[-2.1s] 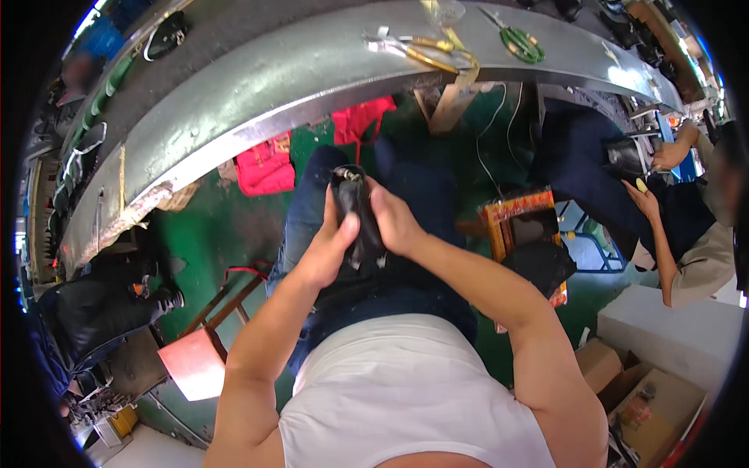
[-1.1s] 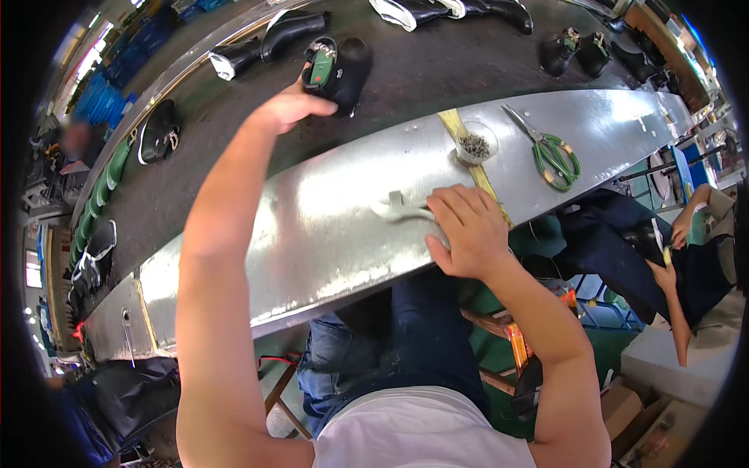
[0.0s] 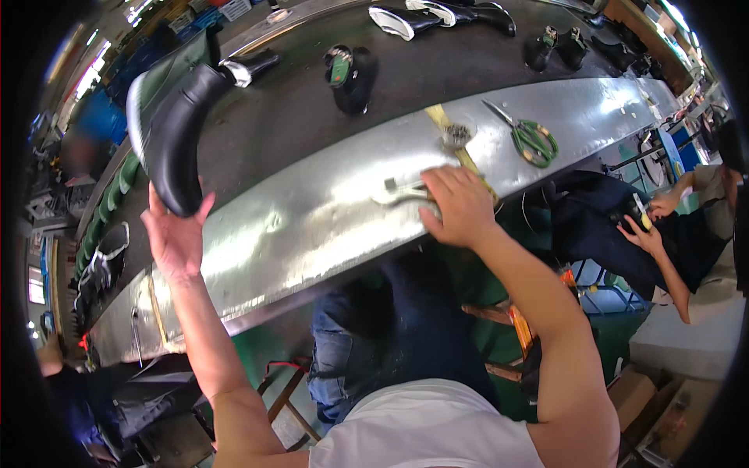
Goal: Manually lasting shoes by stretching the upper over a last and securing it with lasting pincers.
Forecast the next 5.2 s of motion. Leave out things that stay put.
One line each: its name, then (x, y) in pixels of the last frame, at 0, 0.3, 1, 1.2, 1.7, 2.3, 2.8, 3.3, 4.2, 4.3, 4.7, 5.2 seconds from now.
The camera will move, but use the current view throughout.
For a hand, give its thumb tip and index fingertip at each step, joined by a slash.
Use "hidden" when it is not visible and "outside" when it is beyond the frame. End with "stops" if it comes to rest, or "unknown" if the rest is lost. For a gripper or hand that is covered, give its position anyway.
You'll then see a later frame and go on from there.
black ankle boot with chain trim: (178, 126) (289, 350) (398, 355) (396, 351) (358, 388) (370, 419) (385, 420) (408, 419) (414, 396) (413, 396) (409, 391) (408, 389)
metal lasting pincers with yellowish handles: (419, 193) (424, 179) (447, 305) (448, 313) (403, 369) (450, 364) (446, 376) (457, 384) (454, 372) (458, 373) (478, 362) (463, 354)
left hand: (149, 209)/(163, 171) (298, 381)/(286, 343) (391, 304)/(388, 295) (395, 300)/(395, 290) (311, 356)/(316, 340) (349, 413)/(347, 380) (359, 416)/(367, 390) (382, 413)/(398, 381) (385, 395)/(396, 361) (385, 396)/(397, 362) (386, 390)/(392, 356) (386, 389)/(391, 355)
right hand: (425, 209)/(427, 179) (430, 220)/(436, 183) (450, 341)/(452, 340) (451, 348)/(453, 346) (421, 391)/(421, 379) (477, 400)/(467, 389) (481, 392)/(466, 377) (493, 396)/(493, 393) (479, 390)/(473, 374) (487, 387)/(482, 377) (505, 386)/(491, 371) (490, 365)/(484, 351)

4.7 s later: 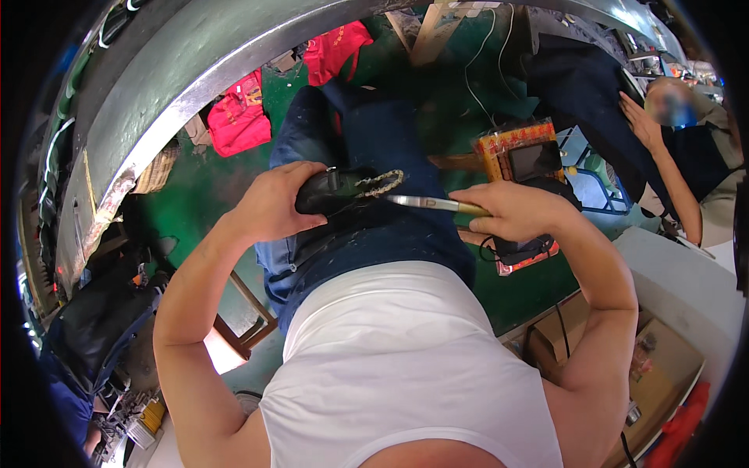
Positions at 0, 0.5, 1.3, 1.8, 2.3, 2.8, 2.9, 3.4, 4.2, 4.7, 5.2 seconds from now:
black ankle boot with chain trim: (332, 192) (330, 189) (323, 186) (327, 184) (297, 168) (331, 171) (337, 172) (343, 177) (341, 174) (349, 167) (318, 151)
metal lasting pincers with yellowish handles: (439, 204) (420, 193) (414, 194) (404, 188) (439, 139) (395, 153) (375, 153) (372, 150) (357, 113) (389, 138) (438, 144)
left hand: (317, 220)/(323, 169) (316, 218)/(322, 168) (314, 214)/(312, 161) (318, 213)/(318, 163) (285, 99)/(292, 112) (328, 139)/(317, 105) (329, 133)/(323, 104) (325, 138)/(325, 117) (329, 130)/(329, 111) (357, 199)/(332, 163) (327, 159)/(297, 82)
right hand: (475, 226)/(456, 206) (453, 196)/(446, 178) (447, 208)/(432, 176) (442, 196)/(427, 172) (457, 179)/(438, 172) (407, 182)/(401, 178) (395, 192)/(389, 186) (383, 180)/(387, 184) (368, 142)/(370, 147) (395, 158)/(400, 175) (439, 152)/(430, 160)

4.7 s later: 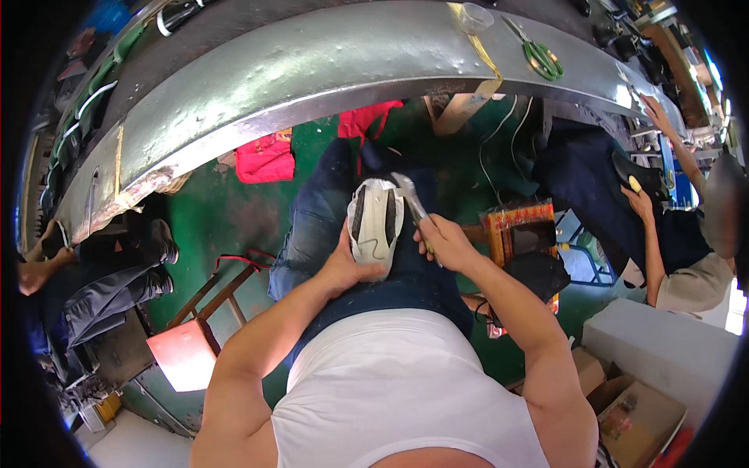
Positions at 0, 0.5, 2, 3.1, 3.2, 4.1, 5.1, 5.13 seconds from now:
black ankle boot with chain trim: (374, 225) (370, 209) (399, 229) (397, 231) (399, 229) (401, 227) (396, 231) (395, 230)
metal lasting pincers with yellowish handles: (415, 206) (455, 217) (419, 241) (432, 241) (435, 237) (426, 201) (420, 228) (420, 228)
left hand: (378, 255)/(359, 218) (376, 218)/(364, 147) (381, 246)/(378, 246) (399, 241)/(382, 198) (401, 238)/(380, 193) (393, 223)/(396, 195) (387, 251)/(364, 207) (387, 255)/(364, 210)
right hand: (418, 225)/(418, 240) (455, 224)/(445, 230) (442, 262)/(443, 248) (448, 251)/(440, 236) (451, 251)/(441, 226) (430, 216)/(433, 232) (427, 244)/(437, 245) (427, 245)/(436, 247)

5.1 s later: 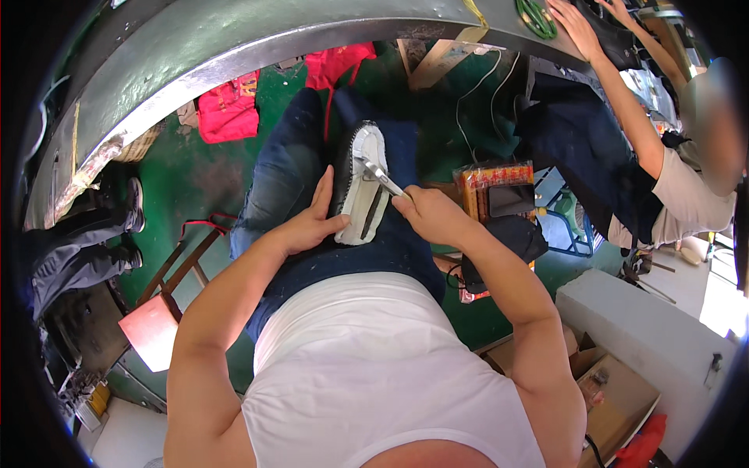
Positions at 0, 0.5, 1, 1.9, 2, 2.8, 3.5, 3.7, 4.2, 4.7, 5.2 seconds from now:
black ankle boot with chain trim: (360, 185) (352, 183) (327, 207) (344, 192) (342, 192) (344, 185) (339, 188) (343, 187) (343, 187) (346, 150) (326, 177)
metal lasting pincers with yellowish handles: (387, 183) (411, 190) (429, 185) (367, 193) (363, 192) (375, 174) (368, 159) (357, 174) (360, 186) (402, 135) (371, 145)
left hand: (350, 212)/(327, 163) (360, 137)/(345, 143) (331, 226)/(330, 189) (321, 181)/(336, 174) (316, 176)/(340, 173) (339, 183)/(330, 150) (333, 198)/(311, 170) (337, 200)/(314, 175) (341, 203)/(314, 174) (340, 191)/(319, 141) (330, 225)/(336, 156)
right hand: (395, 202)/(406, 204) (411, 205)/(403, 215) (424, 196)/(417, 205) (397, 214)/(400, 200) (393, 215)/(400, 203) (396, 190)/(399, 176) (371, 173)/(386, 175) (365, 188)/(382, 187) (370, 202)/(387, 202) (389, 153)/(376, 161) (355, 176)/(357, 160)

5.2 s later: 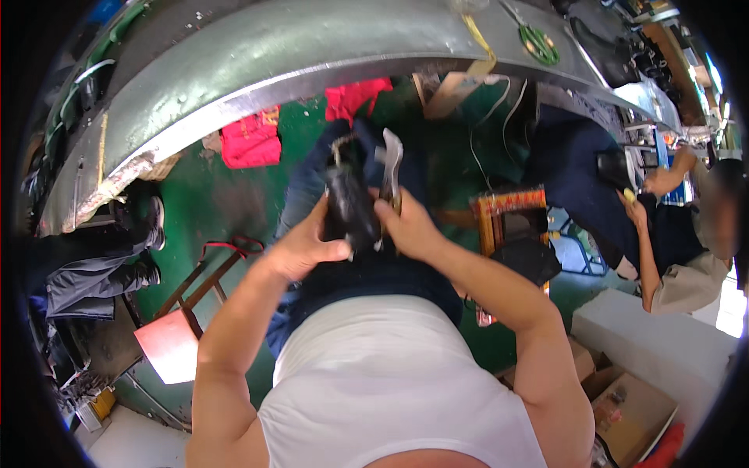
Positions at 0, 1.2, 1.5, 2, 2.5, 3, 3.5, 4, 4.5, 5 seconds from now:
black ankle boot with chain trim: (351, 205) outside outside outside outside hidden hidden hidden hidden hidden
black ankle boot with white insole: hidden outside outside outside (162, 61) (362, 211) (359, 217) (350, 224) (359, 218) (360, 216)
metal lasting pincers with yellowish handles: (390, 175) (404, 36) (412, 50) (406, 51) (399, 33) (425, 147) (387, 204) (383, 211) (392, 211) (385, 171)
left hand: (354, 249)/(358, 186) outside outside outside (164, 115)/(183, 94) (364, 211)/(337, 191) (353, 174)/(354, 156) (342, 190)/(339, 161) (358, 180)/(359, 161) (360, 177)/(358, 159)
right hand: (375, 204)/(377, 189) (412, 50)/(426, 29) (418, 60)/(432, 39) (416, 62)/(429, 37) (408, 45)/(424, 26) (418, 177)/(418, 175) (390, 239)/(390, 240) (389, 244)/(389, 245) (396, 233)/(402, 229) (389, 200)/(395, 202)

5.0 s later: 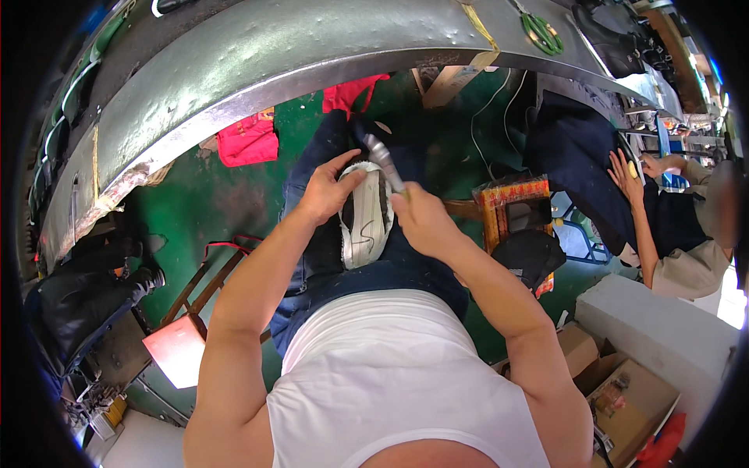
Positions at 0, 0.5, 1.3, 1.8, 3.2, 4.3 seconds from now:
metal lasting pincers with yellowish handles: (389, 167) (405, 215) (384, 219) (388, 221) (384, 185) (402, 205)
left hand: (363, 174)/(360, 154) (350, 223)/(350, 192) (347, 219)/(357, 205) (343, 205)/(343, 198) (373, 225)/(370, 193) (373, 254)/(345, 198)
right hand: (394, 197)/(400, 198) (416, 242)/(423, 238) (419, 234)/(415, 222) (416, 237)/(416, 223) (395, 200)/(409, 198) (410, 225)/(421, 233)

